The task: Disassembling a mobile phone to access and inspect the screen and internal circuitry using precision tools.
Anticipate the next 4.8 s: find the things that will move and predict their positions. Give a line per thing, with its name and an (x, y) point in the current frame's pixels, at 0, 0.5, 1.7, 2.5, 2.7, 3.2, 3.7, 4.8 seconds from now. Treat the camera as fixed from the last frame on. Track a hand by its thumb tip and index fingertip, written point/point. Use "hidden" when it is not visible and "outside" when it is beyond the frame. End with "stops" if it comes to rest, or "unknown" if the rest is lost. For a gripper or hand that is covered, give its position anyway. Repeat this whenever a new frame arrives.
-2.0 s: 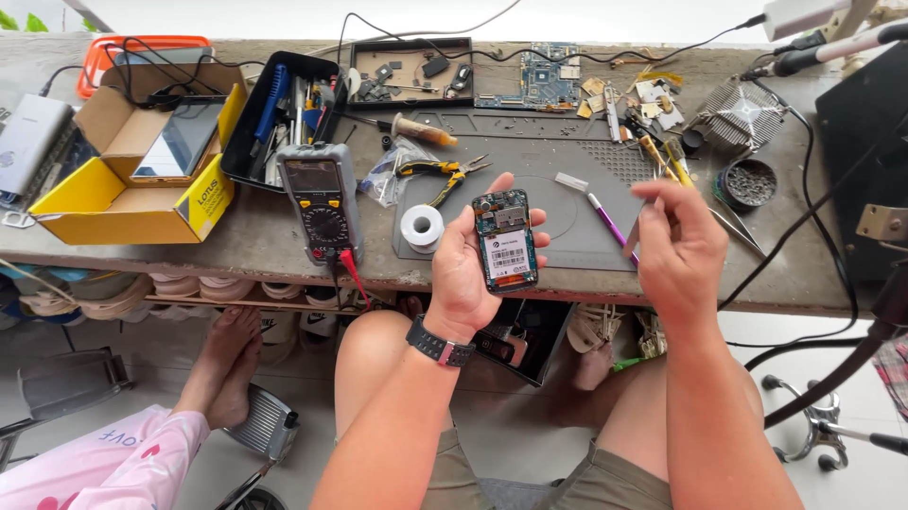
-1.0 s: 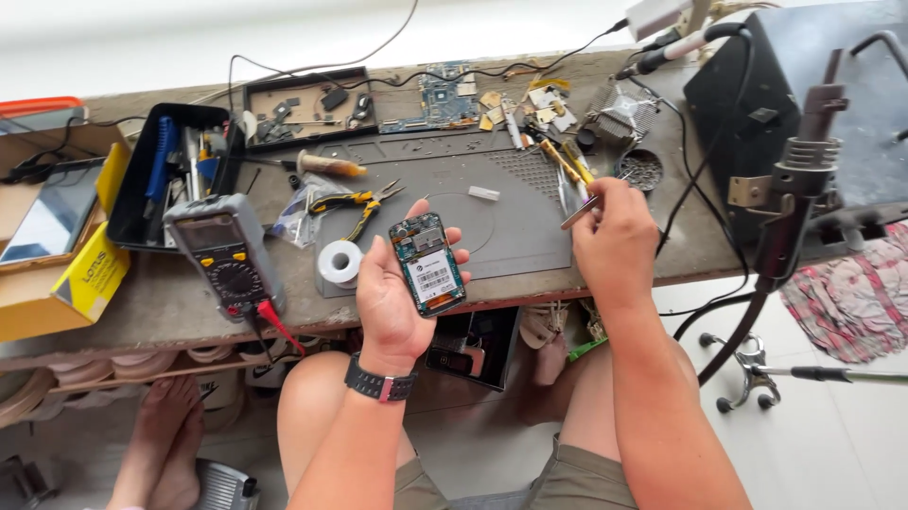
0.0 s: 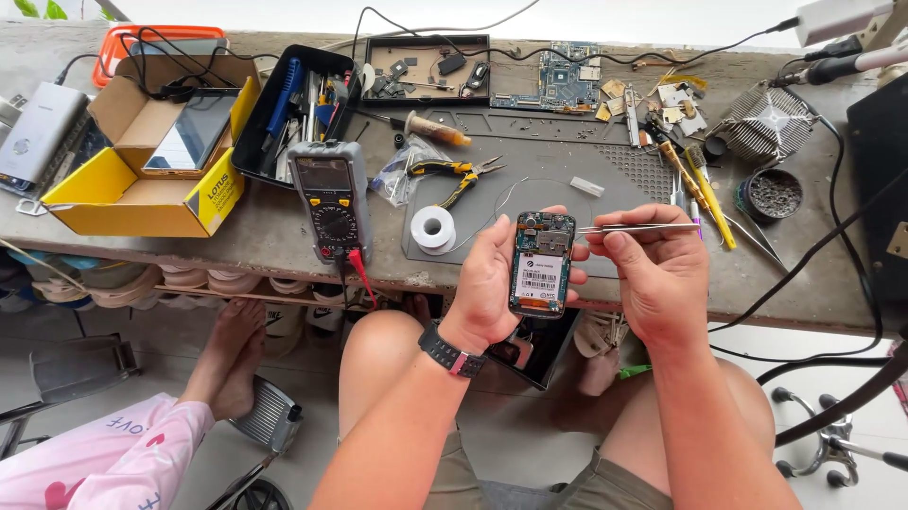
opened mobile phone: (541, 264) (543, 268) (541, 274) (543, 271) (543, 272) (545, 276) (550, 282) (556, 284)
silver tweezers: (638, 228) (640, 231) (623, 230) (621, 227) (625, 228) (642, 226) (666, 219) (656, 240)
left hand: (507, 218)/(565, 209) (509, 219)/(568, 213) (519, 224)/(581, 220) (516, 223)/(579, 222) (518, 225)/(578, 225) (523, 226)/(581, 228) (532, 228)/(592, 232) (538, 235)/(595, 235)
right hand: (615, 235)/(631, 220) (614, 233)/(631, 228) (601, 234)/(618, 229) (601, 232)/(614, 224) (608, 232)/(620, 224) (621, 231)/(635, 223) (640, 222)/(650, 210) (601, 240)/(610, 236)

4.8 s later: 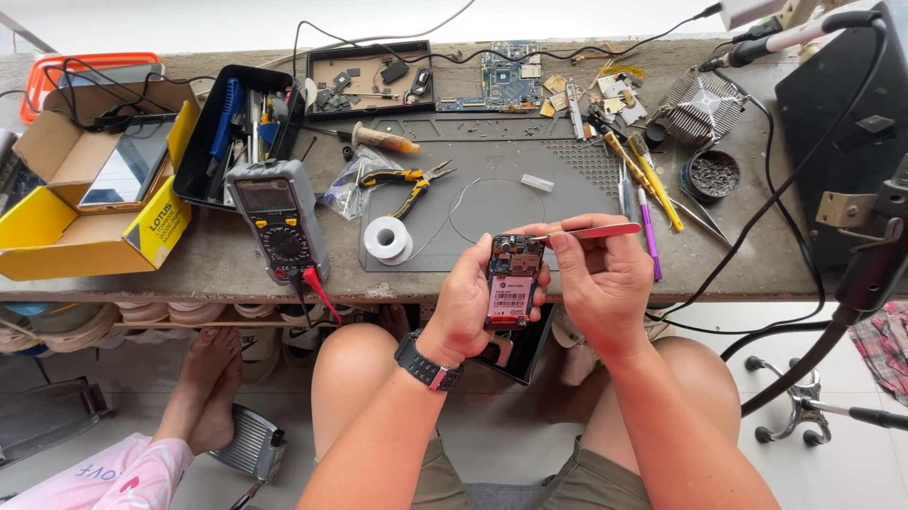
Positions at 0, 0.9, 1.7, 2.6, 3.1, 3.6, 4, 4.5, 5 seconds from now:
opened mobile phone: (512, 282) (516, 281) (525, 286) (469, 253) (470, 251) (480, 237) (484, 238) (490, 243) (488, 246)
silver tweezers: (589, 232) (595, 240) (601, 219) (599, 211) (562, 196) stops
left hand: (489, 236)/(545, 230) (489, 241)/(545, 229) (502, 246)/(551, 237) (434, 219)/(488, 199) (432, 221)/(483, 196) (458, 243)/(490, 196) (456, 244)/(482, 192) (449, 258)/(453, 184) (439, 258)/(453, 184)
right hand: (545, 235)/(553, 230) (558, 236)/(565, 234) (562, 226)/(569, 220) (589, 210)/(596, 200) (546, 222)/(543, 204) (487, 251)/(487, 209) (501, 254)/(506, 213) (520, 261)/(527, 218) (506, 272)/(524, 222)

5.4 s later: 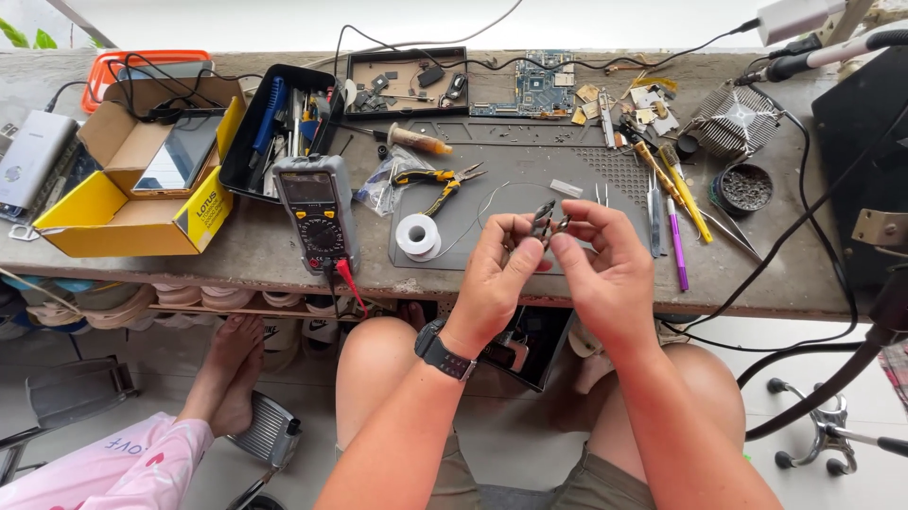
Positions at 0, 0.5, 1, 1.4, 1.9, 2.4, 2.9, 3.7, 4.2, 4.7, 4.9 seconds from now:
opened mobile phone: (543, 231) (558, 239) (548, 239) (548, 235) (549, 242) (550, 252) (545, 241) (540, 240) (546, 235) (556, 233) (549, 242)
left hand: (536, 243)/(532, 231) (574, 271)/(545, 243) (557, 266)/(535, 232) (548, 263)/(533, 231) (554, 270)/(539, 238) (556, 278)/(545, 242) (555, 271)/(529, 219) (531, 278)/(501, 189) (527, 275)/(502, 193) (538, 276)/(501, 194) (530, 259)/(518, 196)
right hand: (561, 237)/(573, 205) (615, 231)/(595, 199) (596, 226)/(583, 198) (564, 244)/(582, 199) (585, 237)/(581, 226) (573, 267)/(589, 244) (574, 266)/(587, 241) (571, 269)/(585, 244) (576, 262)/(592, 237) (575, 258)/(592, 212) (569, 256)/(591, 194)

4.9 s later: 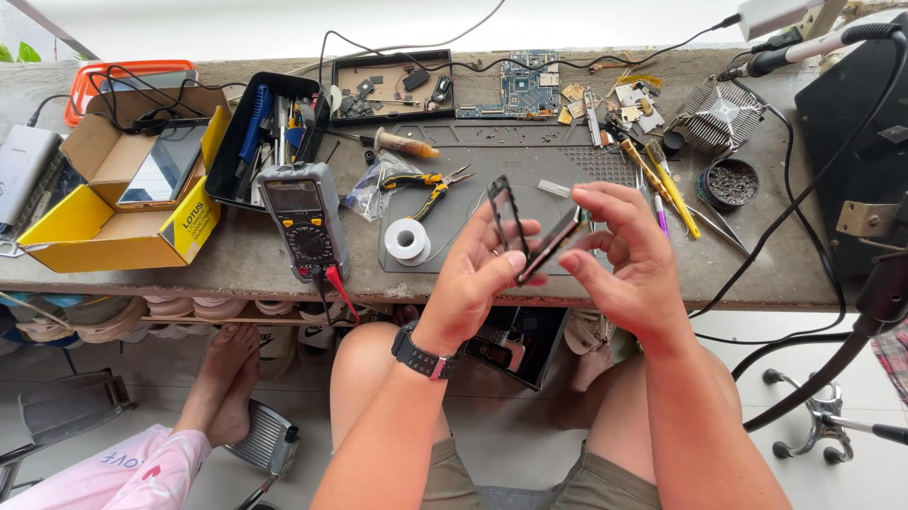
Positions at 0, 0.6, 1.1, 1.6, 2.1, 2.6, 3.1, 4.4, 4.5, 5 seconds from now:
opened mobile phone: (539, 241) (553, 252) (555, 252) (556, 251) (558, 253) (554, 251) (547, 268) (561, 259) stops
left hand: (521, 259)/(508, 195) (526, 249)/(557, 235) (526, 249)/(563, 241) (525, 250)/(563, 236) (529, 253)/(564, 240) (522, 257)/(549, 227) (516, 270)/(522, 207) (538, 262)/(567, 247) (543, 262)/(571, 247) (541, 259)/(576, 252)
right hand: (560, 254)/(579, 192) (569, 236)/(572, 196) (569, 234)/(574, 202) (573, 229)/(578, 196) (570, 233)/(576, 197) (578, 237)/(592, 198) (602, 310)/(610, 294) (584, 219)/(590, 198) (587, 219)/(591, 197) (571, 231)/(582, 199)

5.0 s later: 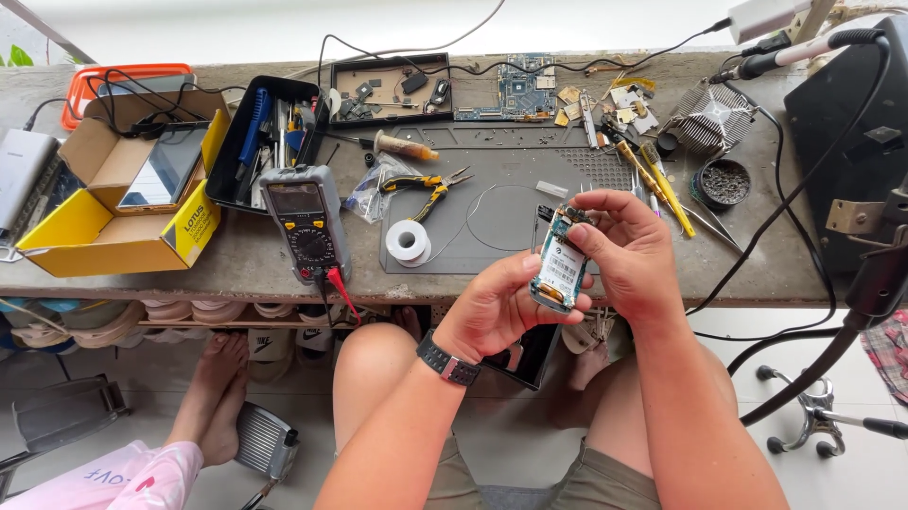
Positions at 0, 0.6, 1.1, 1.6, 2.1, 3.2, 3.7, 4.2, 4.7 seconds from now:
opened mobile phone: (562, 259) (558, 257) (562, 263) (548, 247) (498, 206) (475, 245) (484, 244) (480, 246) (461, 246)
silver tweezers: (586, 187) (586, 187) (586, 187) (586, 187) (586, 187) (586, 187) (586, 187) (591, 207) (580, 224)
left hand: (540, 260)/(573, 252) (528, 255)/(573, 258) (531, 262)/(579, 267) (536, 268)/(566, 240) (502, 222)/(492, 212) (454, 218)/(487, 207) (491, 237)/(501, 201) (498, 254)/(492, 217) (479, 245)/(474, 218)
right hand: (568, 232)/(578, 200) (582, 217)/(599, 208) (588, 225)/(609, 215) (593, 216)/(596, 205) (540, 240)/(540, 226) (601, 208)/(595, 205) (656, 211)/(650, 205) (592, 231)/(595, 201) (572, 245)/(574, 203)

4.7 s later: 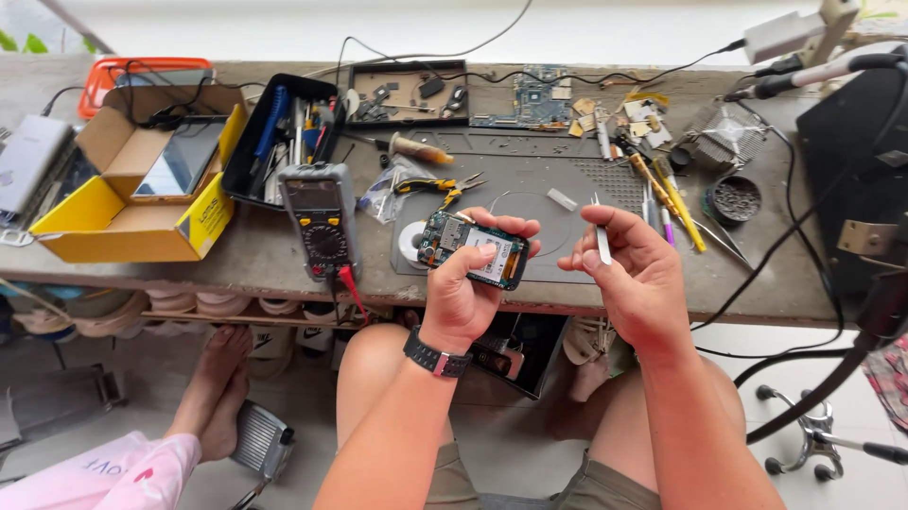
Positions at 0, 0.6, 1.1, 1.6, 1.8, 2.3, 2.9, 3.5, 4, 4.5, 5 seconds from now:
silver tweezers: (600, 234) (551, 266) (571, 247) (578, 247) (569, 242) (582, 246) (585, 262) (584, 263) (581, 264) (579, 286) (587, 277)
left hand: (492, 250)/(488, 223) (478, 234)/(478, 215) (479, 237)/(469, 216) (497, 257)/(484, 222) (504, 264)/(487, 221) (506, 255)/(474, 212) (518, 268)/(481, 211) (519, 272)/(487, 213) stops
right hand: (586, 255)/(589, 213) (561, 265)/(576, 250) (567, 249)/(584, 237) (569, 249)/(575, 215) (558, 240)/(559, 229) (556, 259)/(575, 242) (554, 266)/(574, 259) (553, 263)/(575, 255) (551, 266)/(572, 262) (547, 277)/(568, 281) (556, 270)/(578, 272)

